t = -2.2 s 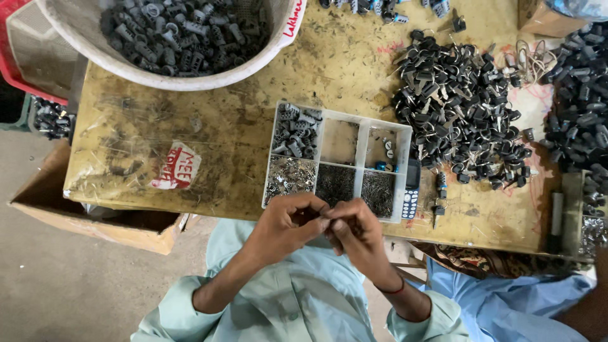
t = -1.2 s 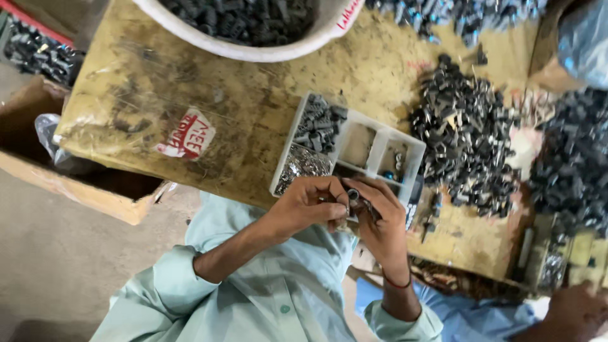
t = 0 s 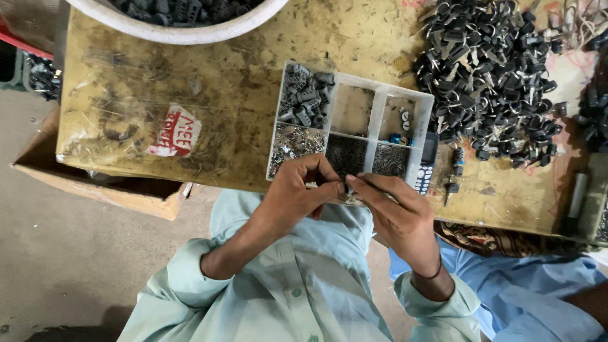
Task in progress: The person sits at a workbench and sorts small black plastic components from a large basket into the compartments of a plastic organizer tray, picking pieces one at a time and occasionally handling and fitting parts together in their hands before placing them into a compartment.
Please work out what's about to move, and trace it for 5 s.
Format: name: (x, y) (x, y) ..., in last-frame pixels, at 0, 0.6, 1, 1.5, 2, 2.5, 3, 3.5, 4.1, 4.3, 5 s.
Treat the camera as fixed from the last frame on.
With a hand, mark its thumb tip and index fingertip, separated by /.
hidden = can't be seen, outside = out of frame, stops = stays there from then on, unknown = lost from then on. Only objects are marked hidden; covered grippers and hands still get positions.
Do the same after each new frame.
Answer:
key pair with attached lock cylinder: (455, 174) (455, 174) (455, 174) (455, 174) (455, 174) (455, 174) (452, 170) (418, 177) (387, 193) (367, 197) hidden
grey plastic lock barrel: (346, 189) (352, 183) (356, 178) (347, 164) (337, 148) (345, 140) (332, 145) (368, 182) (360, 192) (350, 201) hidden
blue lock cap: (395, 139) (395, 139) (362, 182) (354, 166) (345, 148) (354, 141) (341, 147) (376, 184) (365, 194) (356, 204) hidden
left hand: (342, 186)/(334, 188) (341, 174)/(344, 168) (333, 200)/(348, 188) (340, 192)/(352, 184) (344, 157)/(346, 139) (353, 153)/(355, 134) (339, 155)/(342, 140) (363, 190)/(374, 174) (359, 201)/(362, 187) (351, 207)/(351, 198) (294, 155)/(297, 146)
right hand: (369, 197)/(357, 181) (413, 116)/(419, 114) (369, 190)/(365, 182) (359, 181)/(357, 168) (467, 151)/(483, 141) (433, 159)/(447, 169) (435, 158)/(452, 147) (391, 174)/(418, 171) (355, 207)/(384, 179) (355, 226)/(369, 189) (351, 167)/(352, 157)

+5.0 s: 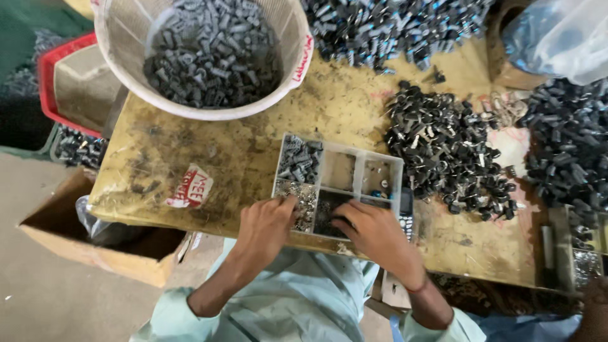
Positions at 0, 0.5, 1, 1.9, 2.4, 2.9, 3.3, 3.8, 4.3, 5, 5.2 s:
left hand: (288, 216)/(290, 208) (305, 220)/(304, 207) (318, 223)/(321, 217) (330, 229)/(337, 226) (324, 226)/(324, 220) (326, 221)/(326, 214) (329, 224)/(330, 218) (329, 229)/(330, 228) (330, 223)/(329, 222) (338, 231)/(337, 229) (332, 222)/(337, 224)
right hand: (338, 226)/(340, 217) (332, 224)/(332, 206) (338, 222)/(339, 218) (341, 229)/(335, 233) (335, 228)/(337, 222) (337, 221)/(337, 217) (342, 223)/(334, 227) (339, 226)/(338, 218) (370, 235)/(370, 212) (365, 228)/(365, 222) (344, 231)/(348, 224)

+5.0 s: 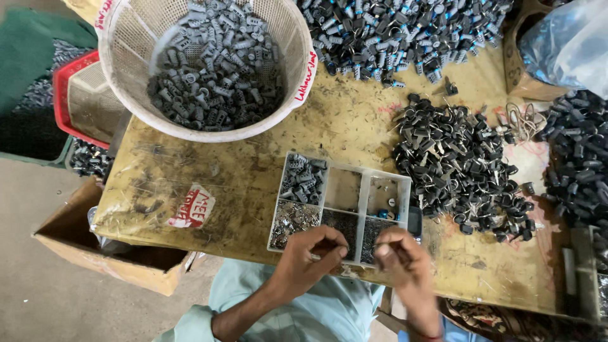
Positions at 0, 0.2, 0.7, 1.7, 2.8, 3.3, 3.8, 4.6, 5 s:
grey plastic lock barrel: hidden hidden hidden hidden (352, 250) (339, 253) (348, 248) hidden hidden
left hand: (344, 252)/(343, 249) (337, 242)/(342, 244) (337, 253)/(341, 252) (330, 265)/(334, 265) (336, 251)/(338, 251) (332, 254)/(326, 258) (345, 267)/(342, 245) (336, 257)/(340, 244) (331, 256)/(335, 253)
right hand: (372, 247)/(372, 241) (350, 251)/(354, 244) (348, 263)/(351, 261) (343, 268)/(346, 256) (345, 257)/(358, 241) (351, 265)/(339, 245) (353, 261)/(355, 235) (383, 207)/(382, 193) (395, 226)/(395, 218)

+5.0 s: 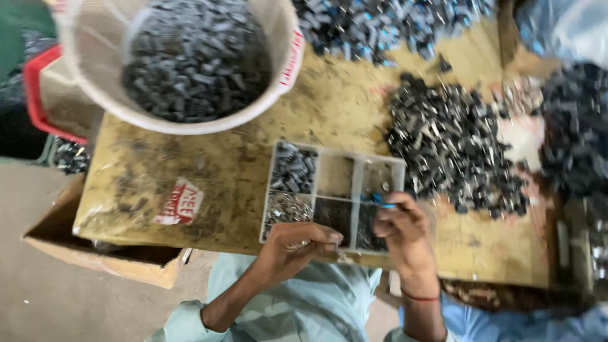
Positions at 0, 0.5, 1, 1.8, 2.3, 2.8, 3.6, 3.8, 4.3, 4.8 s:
grey plastic lock barrel: hidden hidden (343, 242) (321, 234) (326, 237) (331, 239) (334, 240) (335, 238) (339, 246) hidden
blue lock cap: (388, 205) (359, 228) (347, 243) (327, 234) (333, 237) (338, 240) (340, 241) (341, 239) (343, 246) hidden
pair of black-headed keys on a ring: hidden hidden hidden hidden hidden hidden (509, 193) (525, 196) (349, 251) hidden
tangled bunch of black-headed keys: hidden hidden hidden (441, 186) (474, 173) hidden hidden hidden hidden hidden
left hand: (326, 244)/(330, 241) (314, 256)/(333, 240) (325, 268)/(338, 253) (319, 239)/(329, 226) (326, 243)/(335, 229) (333, 246)/(338, 232) (336, 249)/(342, 234) (336, 247)/(342, 232) (338, 257)/(343, 239) (337, 258)/(340, 248)
right hand: (390, 210)/(389, 202) (363, 239)/(359, 222) (356, 242)/(356, 240) (431, 185)/(447, 182) (510, 164)/(504, 166) (476, 188)/(477, 180) (489, 177)/(509, 184) (508, 179)/(522, 176) (355, 241)/(352, 229) (346, 245)/(345, 230)

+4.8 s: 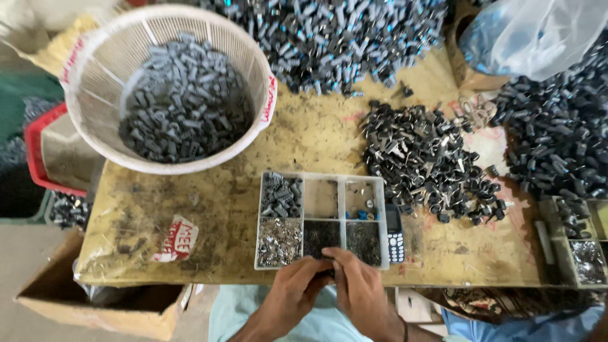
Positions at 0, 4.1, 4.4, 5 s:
left hand: (328, 279)/(329, 268) (291, 238)/(296, 231) (306, 241)/(313, 234) (310, 246)/(312, 239)
right hand: (335, 265)/(332, 249) outside outside (329, 251)/(326, 237)

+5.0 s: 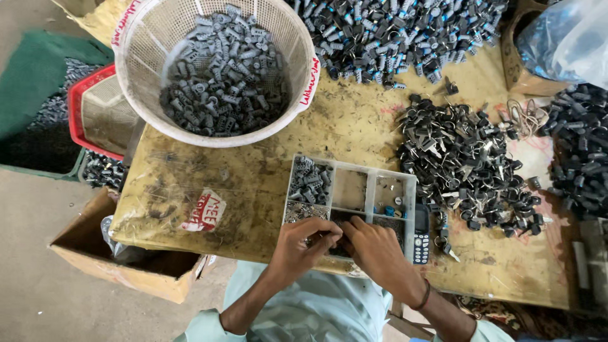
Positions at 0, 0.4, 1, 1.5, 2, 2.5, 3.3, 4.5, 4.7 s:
left hand: (331, 236)/(335, 230) (336, 237)/(339, 230) (336, 237)/(336, 230) (342, 242)/(344, 235) (343, 241)/(346, 233) (346, 248)/(349, 248) (349, 253)/(347, 248) (345, 267)/(348, 266) (342, 263)/(343, 264)
right hand: (349, 244)/(348, 229) (350, 242)/(350, 231) (346, 245)/(344, 226) (353, 240)/(350, 236) (355, 240)/(353, 237) (356, 249)/(366, 236) (387, 248)/(392, 240) (360, 271)/(358, 260) (355, 241)/(353, 228)

